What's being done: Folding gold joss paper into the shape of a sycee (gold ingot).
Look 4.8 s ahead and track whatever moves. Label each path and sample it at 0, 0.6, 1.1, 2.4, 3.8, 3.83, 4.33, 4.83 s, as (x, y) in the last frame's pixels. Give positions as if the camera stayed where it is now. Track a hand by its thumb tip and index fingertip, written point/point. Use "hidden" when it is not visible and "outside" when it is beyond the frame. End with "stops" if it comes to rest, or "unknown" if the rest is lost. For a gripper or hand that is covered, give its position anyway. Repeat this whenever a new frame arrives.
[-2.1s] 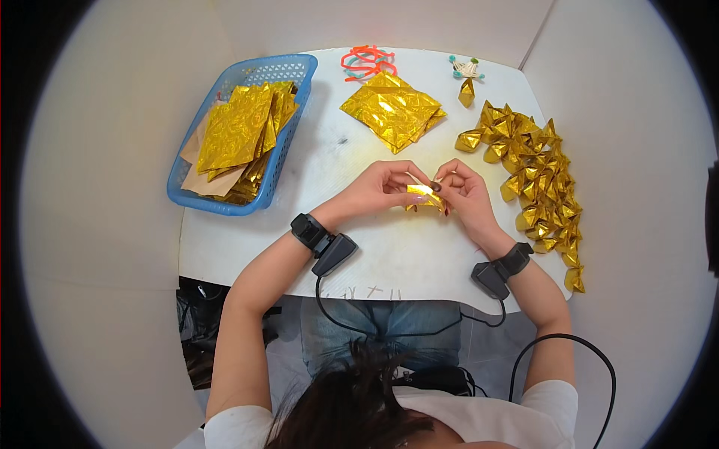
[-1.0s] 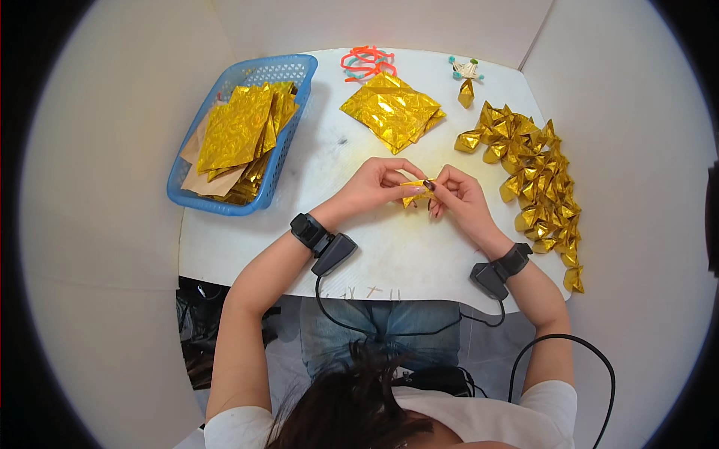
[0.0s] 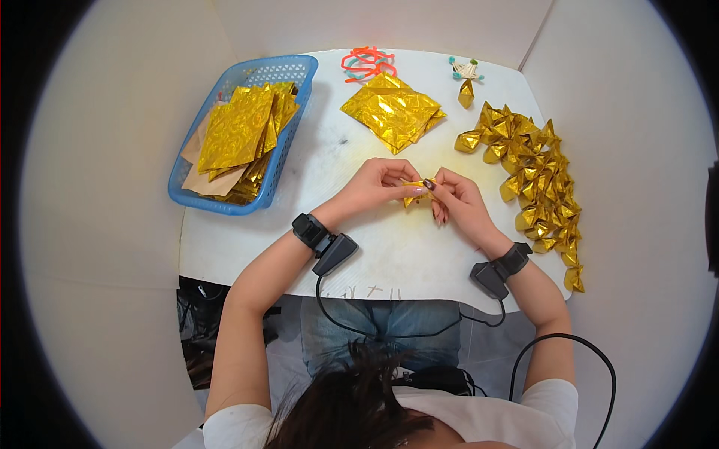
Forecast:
left hand: (420, 191)/(418, 189) (421, 193)/(417, 195) (417, 183)/(413, 188) (415, 176)/(428, 185) (412, 181)/(426, 183) (412, 180)/(425, 182) (410, 172)/(419, 177) (415, 174)/(429, 163)
right hand: (434, 185)/(436, 198) (430, 189)/(434, 201) (433, 182)/(433, 198) (437, 179)/(419, 179) (434, 193)/(431, 192) (434, 191)/(432, 191) (439, 187)/(442, 189) (435, 190)/(428, 180)

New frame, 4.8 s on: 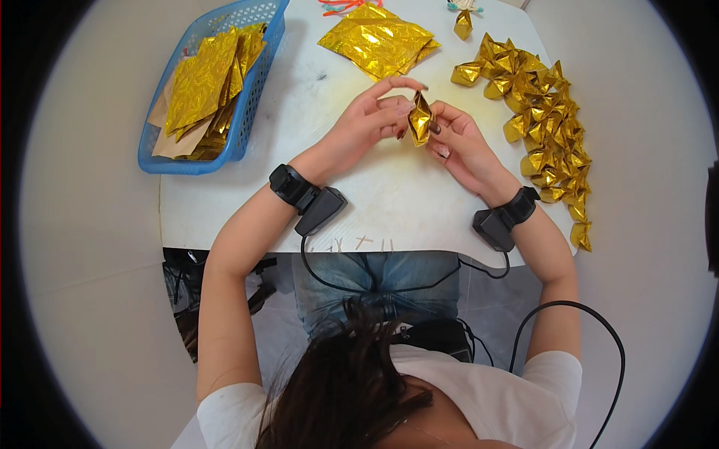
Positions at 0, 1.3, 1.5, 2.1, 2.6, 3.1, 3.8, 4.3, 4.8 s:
folded gold paper ingot: (420, 119) (415, 112) (415, 116) (408, 108) (418, 103) (469, 89) stops
left hand: (407, 109)/(424, 97) (415, 120)/(428, 98) (420, 125)/(428, 97) (409, 108)/(418, 91) (409, 104)/(416, 92) (404, 97)/(418, 97) stops
right hand: (432, 127)/(423, 115) (433, 117)/(422, 99) (435, 117)/(426, 98) (418, 142)/(416, 120) (431, 119)/(435, 116) (467, 95)/(478, 95) (488, 86)/(493, 88) (491, 82)/(491, 88) (492, 86)/(492, 104)

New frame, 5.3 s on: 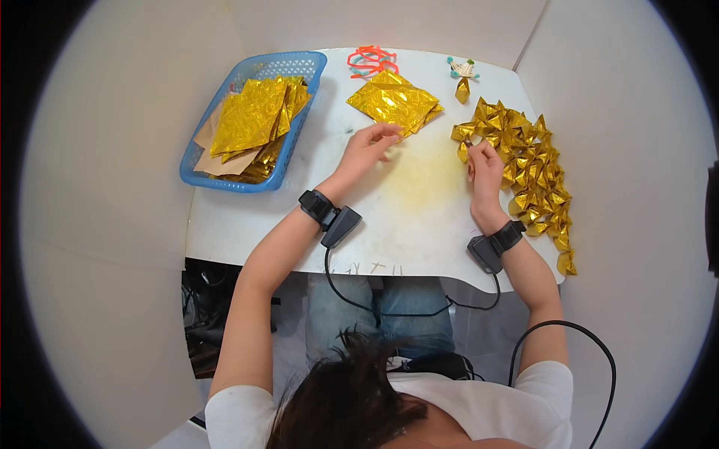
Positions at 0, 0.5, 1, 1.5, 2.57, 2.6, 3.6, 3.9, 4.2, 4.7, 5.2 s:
gold joss paper sheet with tan back: (392, 103) (393, 104) (400, 103) (401, 103) (400, 120) (398, 122) (403, 123) (403, 121) (407, 125) (407, 126) (406, 136)
small stack of gold joss paper: (400, 108) (400, 108) (409, 110) (413, 118) stops
left hand: (396, 142)/(401, 131) (405, 143)/(392, 106) (403, 141)/(391, 112) (383, 115)/(388, 113) (372, 126)/(376, 114) (372, 127)/(377, 116) (376, 131)/(382, 127) (374, 130)/(381, 125) (375, 134)/(383, 128) (378, 139)/(384, 131) (381, 148)/(386, 142)
right hand: (471, 146)/(474, 159) (461, 150)/(466, 162) (451, 154)/(458, 166) (436, 146)/(442, 156) (432, 147)/(435, 151) (432, 148)/(435, 152) (436, 148)/(437, 142) (436, 149)/(437, 141) (432, 151)/(431, 145) (432, 152)/(430, 146) (428, 156)/(425, 149)

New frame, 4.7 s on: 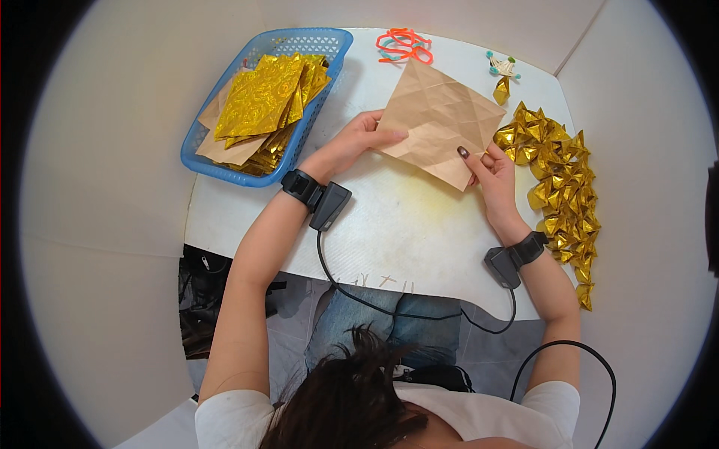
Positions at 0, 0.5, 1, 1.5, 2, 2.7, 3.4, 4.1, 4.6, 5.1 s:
gold joss paper sheet with tan back: (439, 123) (438, 134) (441, 134) (436, 145) (424, 158) (421, 155) (420, 157) (417, 148) (412, 157) (413, 160)
left hand: (406, 134)/(413, 125) (408, 145)/(414, 137) (407, 140)/(416, 132) (404, 144)/(413, 135) (393, 121)/(406, 134) (389, 117)/(407, 121) (381, 104)/(398, 119) (397, 112)/(403, 114) (401, 117)/(405, 123) (406, 119)/(409, 127)
right hand: (464, 156)/(462, 148) (459, 160)/(456, 151) (462, 158)/(459, 147) (464, 160)/(460, 146) (466, 166)/(453, 150) (465, 161)/(450, 143) (467, 167)/(453, 167) (447, 182)/(442, 150) (445, 180)/(436, 150) (445, 187)/(432, 162)

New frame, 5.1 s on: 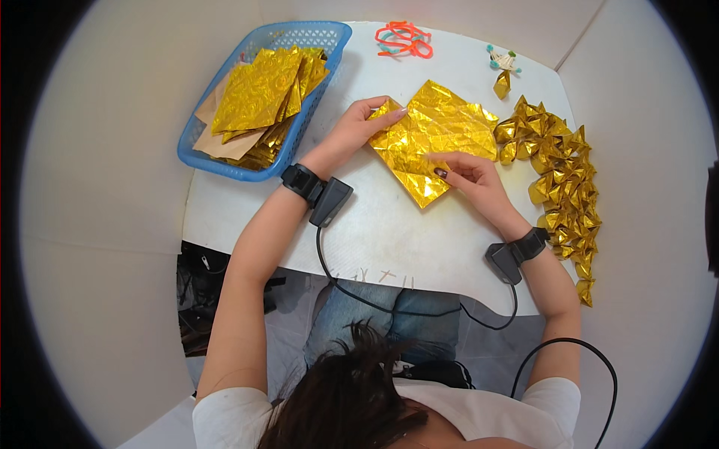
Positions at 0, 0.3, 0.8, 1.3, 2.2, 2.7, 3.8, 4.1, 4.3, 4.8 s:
gold joss paper sheet with tan back: (411, 154) (409, 150) (414, 153) (414, 151) (416, 148) (421, 153) (420, 150) (419, 152) (423, 155) (424, 160)
left hand: (404, 112)/(407, 120) (397, 107)/(403, 113) (401, 109)/(409, 118) (402, 110)/(408, 118) (406, 120)/(414, 124) (411, 141)/(421, 129) (408, 116)/(423, 126) (400, 110)/(417, 129) (412, 143)/(423, 134) (415, 164)/(425, 140)
right hand: (444, 180)/(430, 156) (437, 192)/(424, 169) (443, 191)/(427, 168) (446, 192)/(432, 177) (454, 160)/(443, 156) (456, 156)/(448, 137) (450, 167)/(447, 137) (451, 164)/(446, 141) stops

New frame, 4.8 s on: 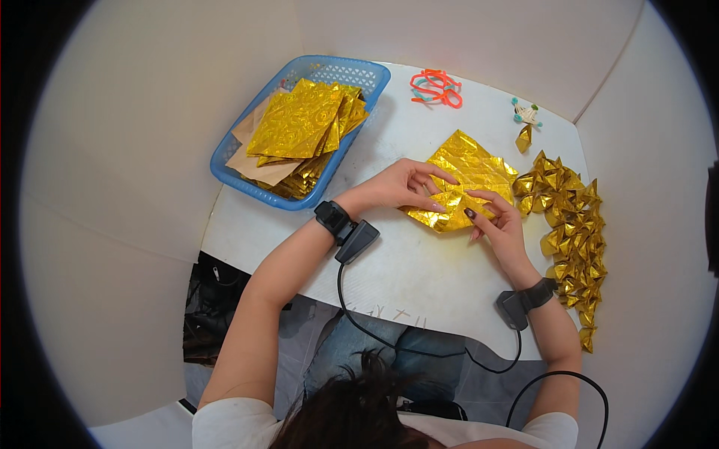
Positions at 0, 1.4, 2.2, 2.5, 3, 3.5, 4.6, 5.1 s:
gold joss paper sheet with tan back: (448, 208) (455, 206) (461, 191) (459, 190) (454, 189) (470, 188) stops
left hand: (439, 210)/(451, 188) (440, 207)/(441, 194) (433, 186)/(443, 180) (434, 172)/(442, 173) (450, 189)/(439, 141) (477, 190)/(477, 171) (473, 205)/(478, 182) (465, 194)/(477, 171)
right hand: (472, 215)/(468, 195) (470, 220)/(468, 207) (474, 223)/(467, 203) (470, 220)/(464, 204) (472, 211)/(464, 198) (487, 201)/(492, 186) (484, 207)/(490, 192) (483, 213)/(478, 192)

